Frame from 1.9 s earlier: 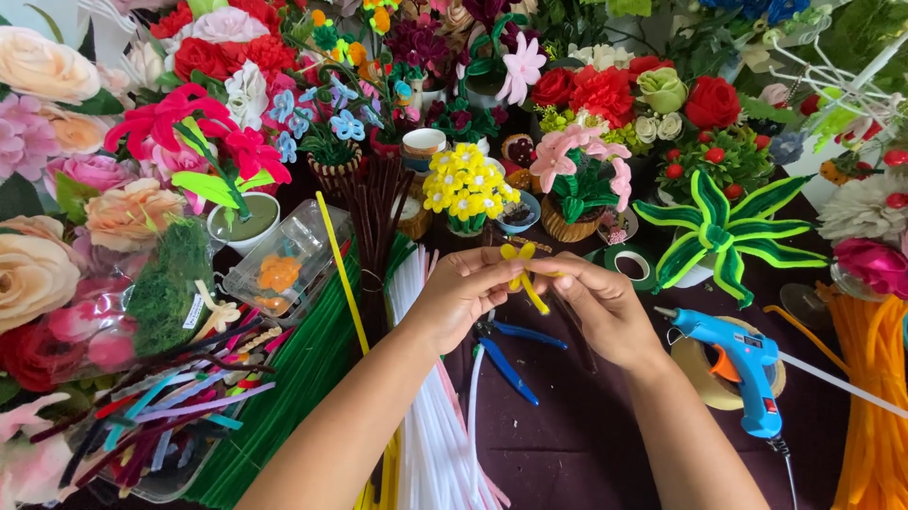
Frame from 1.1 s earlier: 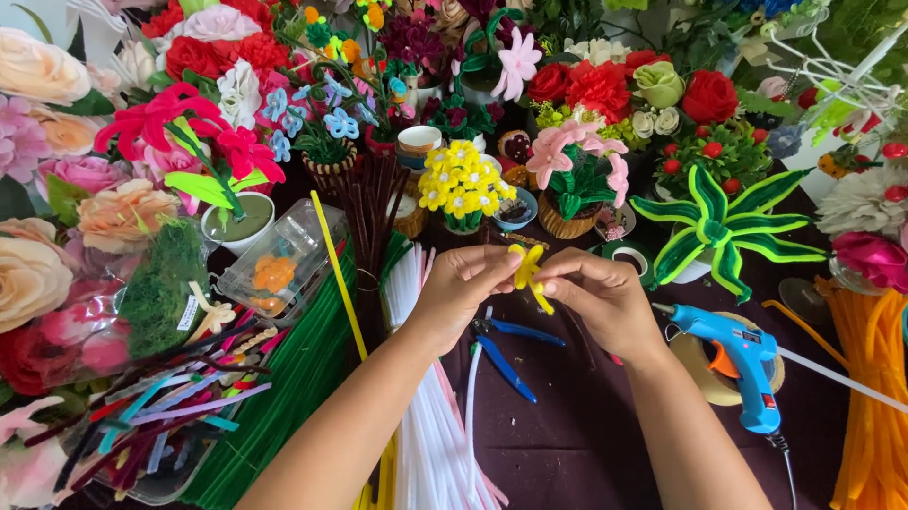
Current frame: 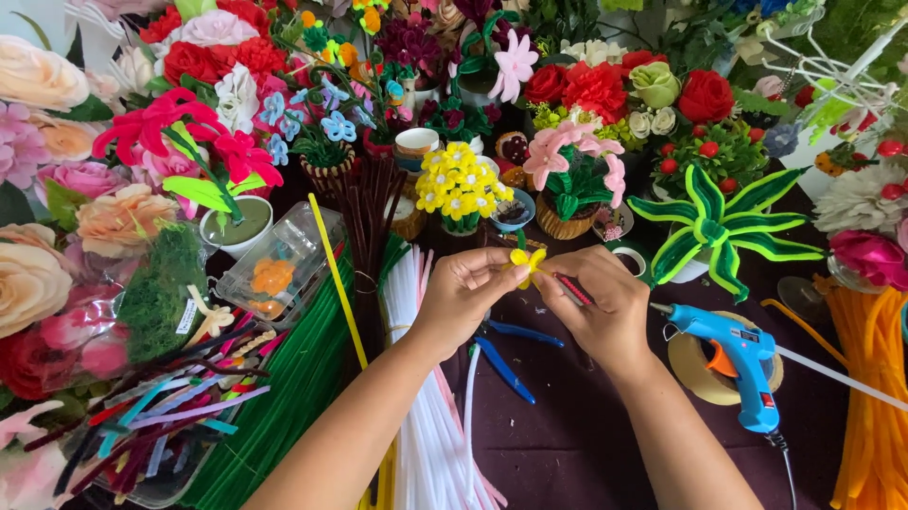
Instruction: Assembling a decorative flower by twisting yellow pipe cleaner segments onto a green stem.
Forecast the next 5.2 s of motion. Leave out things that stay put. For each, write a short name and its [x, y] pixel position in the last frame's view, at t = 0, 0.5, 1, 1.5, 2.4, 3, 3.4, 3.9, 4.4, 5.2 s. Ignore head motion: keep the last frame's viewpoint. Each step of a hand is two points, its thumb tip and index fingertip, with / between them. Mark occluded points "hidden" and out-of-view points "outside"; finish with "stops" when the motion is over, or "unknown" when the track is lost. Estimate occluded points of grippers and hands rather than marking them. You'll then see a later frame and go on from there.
yellow pipe cleaner flower with green stem: [528, 264] [525, 264] [521, 268] [520, 275] [519, 263] [504, 250] [503, 246] [510, 249] [512, 250] [529, 267]
left hand: [531, 272]/[534, 261] [534, 273]/[533, 262] [521, 274]/[523, 264] [520, 279]/[524, 274] [530, 277]/[531, 260] [513, 255]/[506, 248] [507, 253]/[505, 239] [509, 252]/[504, 249] [517, 254]/[516, 246] [523, 263]/[528, 255]
right hand: [536, 273]/[540, 270] [535, 271]/[535, 271] [535, 269]/[530, 279] [541, 281]/[535, 286] [534, 269]/[534, 272] [516, 282]/[524, 259] [531, 268]/[557, 239] [495, 299]/[489, 299] [566, 261]/[543, 239] [552, 282]/[544, 278]

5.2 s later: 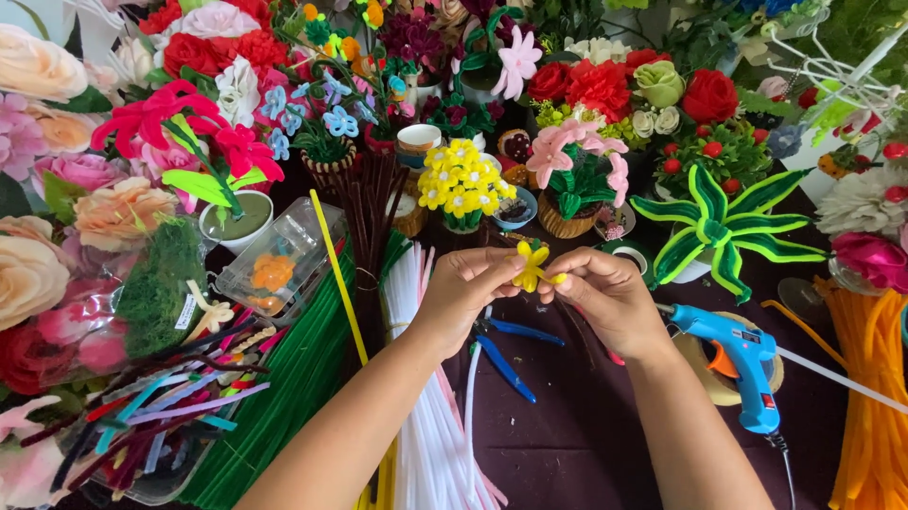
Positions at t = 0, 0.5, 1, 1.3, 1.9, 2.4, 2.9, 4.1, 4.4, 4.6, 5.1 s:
left hand: [525, 261]/[530, 253] [527, 268]/[538, 258] [539, 282]/[541, 265] [535, 281]/[539, 264] [528, 269]/[533, 254] [534, 273]/[536, 260] [530, 265]/[531, 255] [524, 261]/[527, 251] [523, 263]/[527, 255] [522, 263]/[523, 257] [517, 256]/[525, 251]
right hand: [554, 281]/[546, 276] [542, 293]/[546, 295] [540, 290]/[544, 288] [549, 270]/[548, 268] [539, 277]/[540, 275] [539, 272]/[543, 275] [549, 263]/[540, 266] [536, 263]/[533, 273] [539, 261]/[534, 272] [556, 254]/[538, 248] [533, 264]/[527, 261]

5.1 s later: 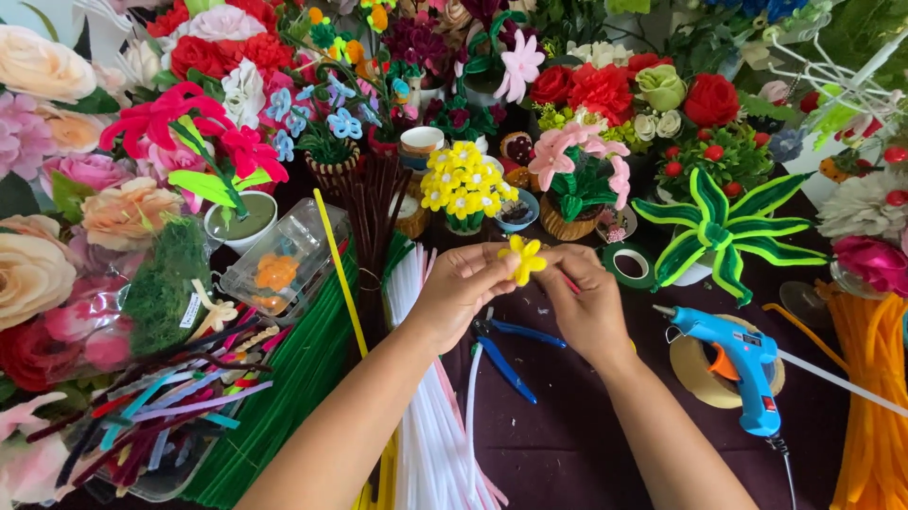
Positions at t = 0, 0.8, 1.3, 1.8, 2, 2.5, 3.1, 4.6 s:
yellow pipe cleaner flower with green stem: [522, 258] [526, 270] [529, 260] [527, 258] [515, 253] [522, 255] [528, 277] [535, 259]
left hand: [519, 257]/[527, 252] [525, 276]/[530, 261] [531, 267]/[535, 252] [534, 267]/[530, 256] [520, 256]/[521, 248] [527, 264]/[523, 256] [531, 285]/[533, 268] [534, 272]/[533, 257]
right hand: [535, 265]/[529, 262] [542, 264]/[540, 274] [543, 259]/[539, 265] [547, 262]/[540, 265] [543, 260]/[536, 256] [534, 271]/[528, 283] [546, 259]/[541, 269] [560, 251]/[545, 262]

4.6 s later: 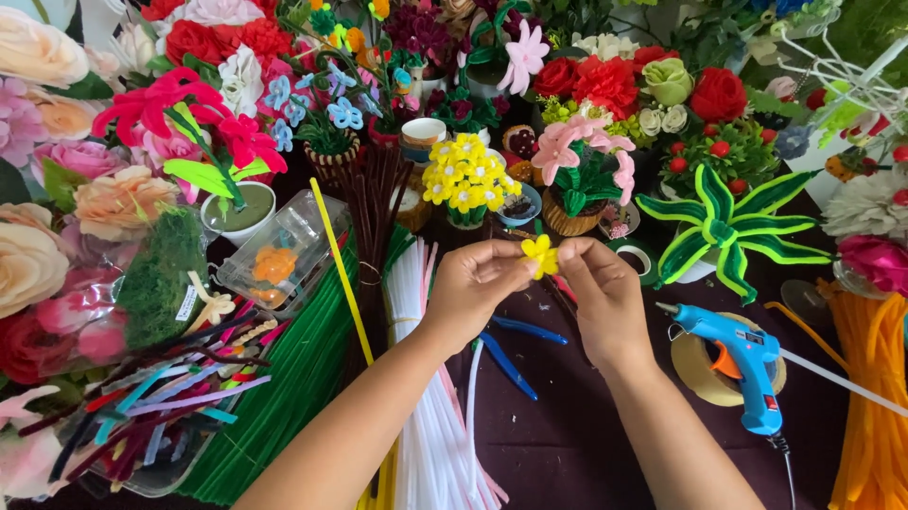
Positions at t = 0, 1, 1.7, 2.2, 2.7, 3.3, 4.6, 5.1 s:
yellow pipe cleaner flower with green stem: [539, 255] [535, 262] [534, 271] [533, 266] [527, 279] [530, 266] [531, 247] [529, 252]
left hand: [538, 267]/[537, 253] [536, 270]/[538, 255] [538, 275]/[534, 273] [537, 271]/[536, 259] [533, 282]/[529, 277] [535, 276]/[533, 260] stops
right hand: [565, 247]/[549, 258] [555, 256]/[543, 265] [550, 257]/[548, 263] [555, 255]/[542, 265] [540, 270]/[541, 276] [550, 258]/[545, 251] [522, 272]/[513, 290] [548, 258]/[545, 253]

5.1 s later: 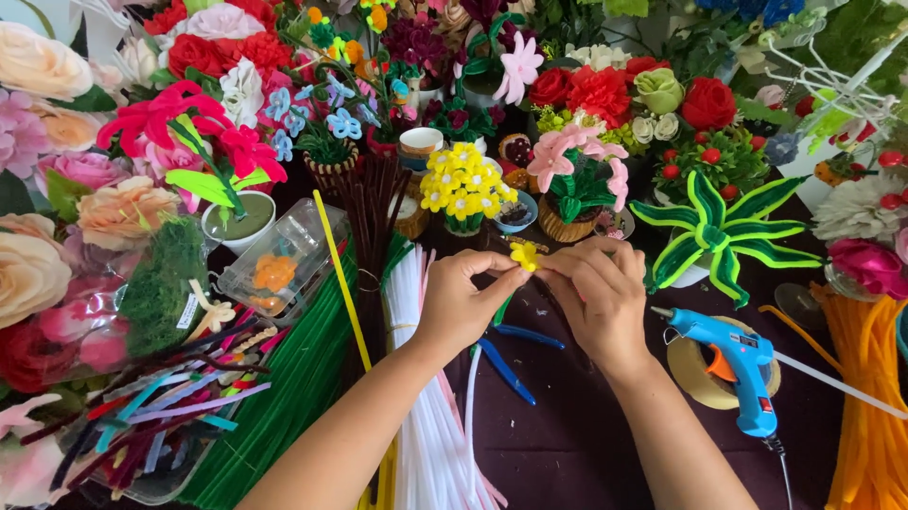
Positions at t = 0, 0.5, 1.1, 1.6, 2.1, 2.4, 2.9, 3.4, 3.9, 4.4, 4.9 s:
left hand: [530, 274]/[528, 269] [524, 273]/[523, 273] [527, 270]/[519, 263] [523, 270]/[516, 264] [511, 270]/[523, 241] [515, 270]/[521, 259] [512, 263]/[516, 254] [514, 261]/[514, 252] [523, 277]/[524, 267] [520, 268]/[520, 241] [524, 270]/[522, 257]
right hand: [542, 262]/[540, 257] [533, 267]/[538, 268] [541, 267]/[544, 261] [542, 265]/[541, 267] [544, 259]/[533, 265] [541, 259]/[532, 267] [529, 265]/[528, 265] [523, 268]/[518, 272] [536, 265]/[534, 273] [534, 264]/[531, 268] [534, 262]/[532, 265]

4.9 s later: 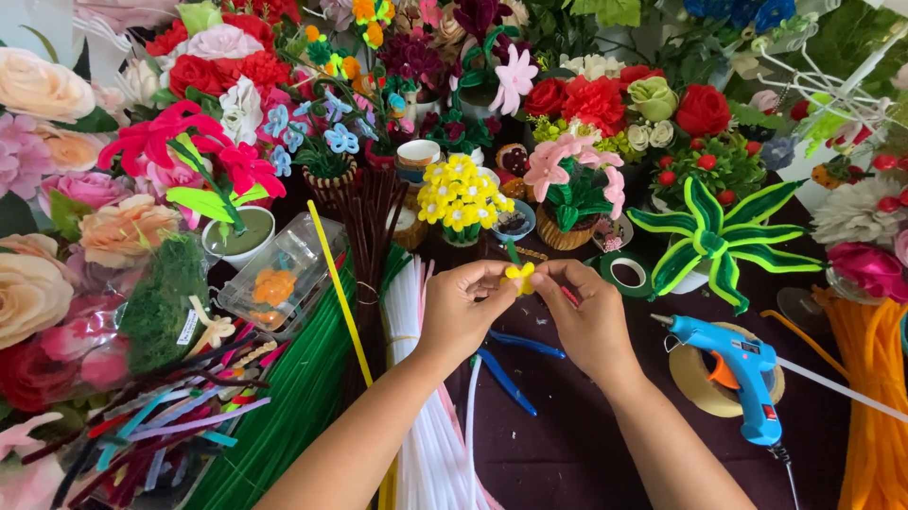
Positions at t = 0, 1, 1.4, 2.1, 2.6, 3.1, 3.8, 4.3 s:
left hand: [522, 281]/[521, 268] [520, 284]/[522, 268] [521, 286]/[520, 275] [524, 278]/[521, 254] [517, 287]/[521, 267] [520, 279]/[519, 260] [522, 271]/[521, 253] [509, 266]/[519, 259]

